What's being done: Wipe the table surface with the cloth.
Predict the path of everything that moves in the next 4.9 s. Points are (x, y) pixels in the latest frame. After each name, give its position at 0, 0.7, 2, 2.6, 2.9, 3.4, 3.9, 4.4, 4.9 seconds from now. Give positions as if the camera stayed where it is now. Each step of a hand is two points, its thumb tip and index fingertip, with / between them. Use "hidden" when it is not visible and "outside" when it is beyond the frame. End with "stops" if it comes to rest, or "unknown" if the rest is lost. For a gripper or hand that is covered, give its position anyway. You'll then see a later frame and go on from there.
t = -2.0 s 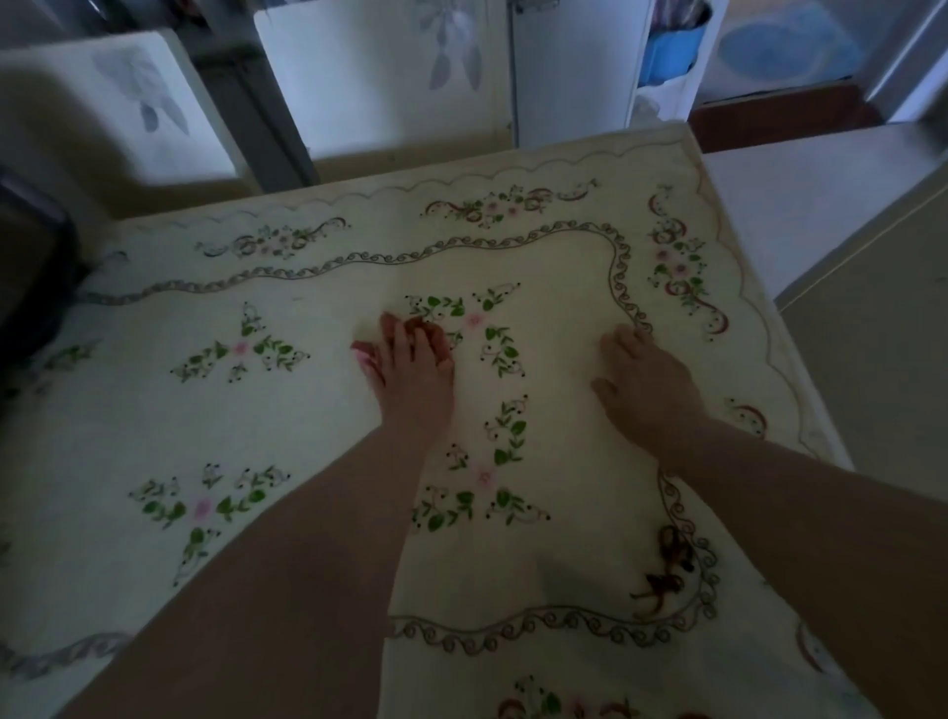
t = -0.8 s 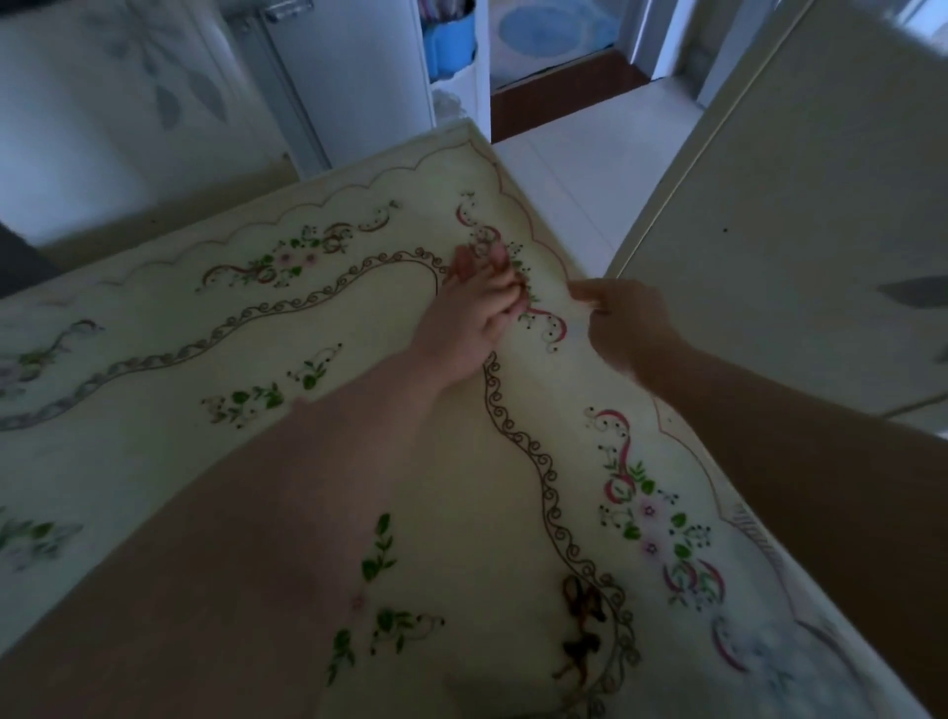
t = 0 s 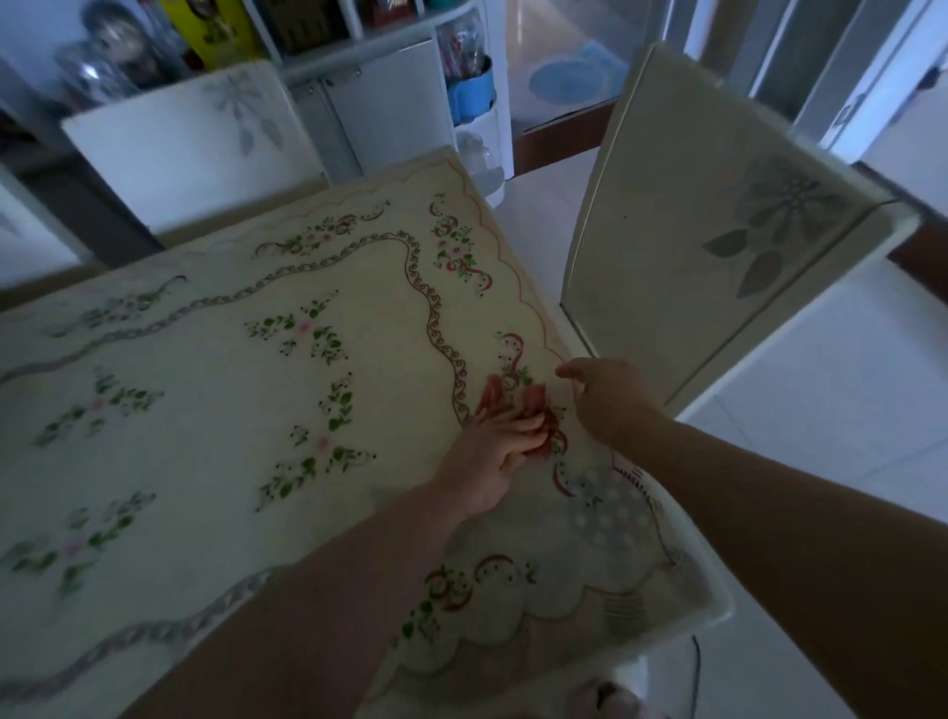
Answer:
red cloth: (518, 415) (607, 488) (120, 664) (245, 488) (343, 458) (459, 474) (477, 552) (272, 680) (388, 613)
clump of dark food scraps: (472, 485) (472, 485) (472, 485) (472, 485) (472, 485) (501, 515) (551, 541) stops
left hand: (527, 440)/(545, 420) (628, 553)/(635, 491) (151, 654)/(91, 645) (265, 494)/(240, 459) (364, 471)/(344, 431) (482, 497)/(467, 447) (479, 543)/(482, 515) (299, 688)/(279, 649) (411, 628)/(384, 587)
right hand: (592, 390)/(558, 361) (648, 447)/(616, 409) (359, 491)/(340, 468) (394, 451)/(361, 424) (478, 430)/(457, 406) (533, 446)/(497, 413) (554, 480)/(513, 445) (557, 530)/(522, 489) (608, 467)/(593, 441)

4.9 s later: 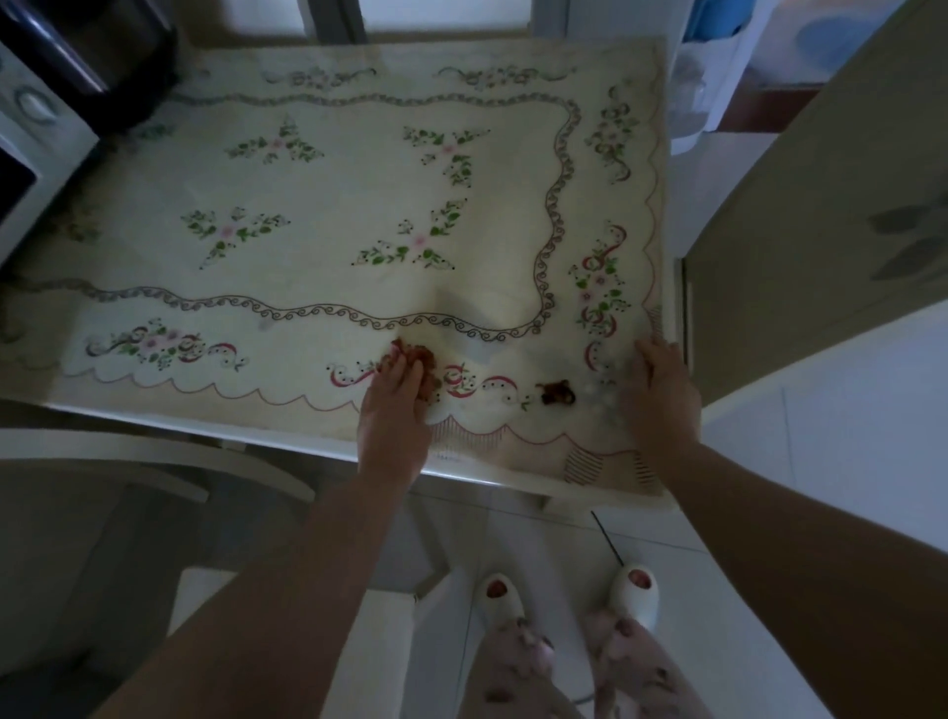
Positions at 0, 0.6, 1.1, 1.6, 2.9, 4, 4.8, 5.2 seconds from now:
red cloth: (410, 369) (625, 369) (722, 385) (579, 359) (514, 160) (647, 231) (655, 80) (616, 47)
clump of dark food scraps: (557, 393) (637, 413) (697, 435) (674, 367) (627, 256) (711, 291) (652, 173) (608, 148)
left hand: (421, 387)/(416, 353) (643, 398)/(631, 365) (701, 409)/(721, 373) (623, 403)/(591, 356) (533, 192)/(527, 164) (643, 266)/(664, 241) (657, 102)/(667, 86) (629, 64)/(629, 43)
right hand: (639, 353)/(639, 335) (672, 376)/(651, 373) (705, 407)/(678, 394) (671, 343)/(669, 349) (642, 219)/(621, 225) (719, 258)/(705, 261) (666, 137)/(648, 138) (616, 113)/(601, 116)

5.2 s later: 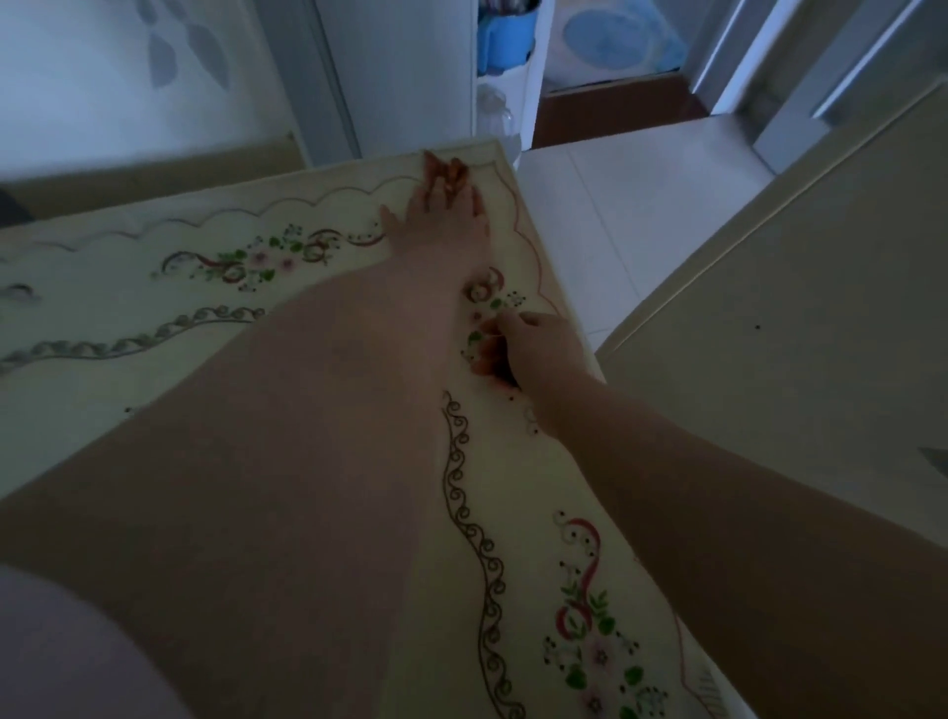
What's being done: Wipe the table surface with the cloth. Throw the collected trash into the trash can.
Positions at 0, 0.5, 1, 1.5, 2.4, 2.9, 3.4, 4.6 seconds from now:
red cloth: (449, 182) (267, 241) (269, 436) (450, 700) outside outside stops
clump of dark food scraps: (502, 360) (495, 380) (531, 507) (703, 698) outside outside outside hidden
left hand: (478, 207)/(463, 169) (300, 269)/(276, 236) (330, 472)/(286, 424) outside/(462, 677) outside outside outside unknown
right hand: (501, 316)/(480, 329) (492, 334)/(470, 353) (518, 456)/(490, 485) (659, 658)/(651, 678) outside outside outside unknown

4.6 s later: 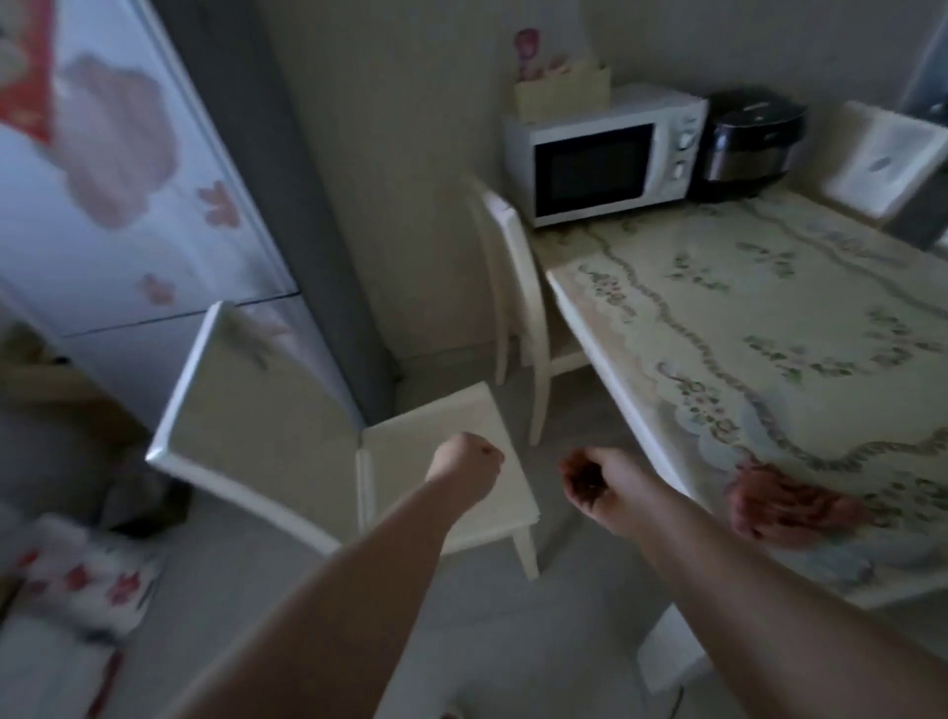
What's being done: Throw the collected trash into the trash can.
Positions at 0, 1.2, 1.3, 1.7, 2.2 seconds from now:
clump of dark food scraps: (587, 482) outside outside outside hidden
left hand: (491, 456)/(499, 471) outside outside outside outside
right hand: (575, 457)/(570, 456) outside outside outside outside

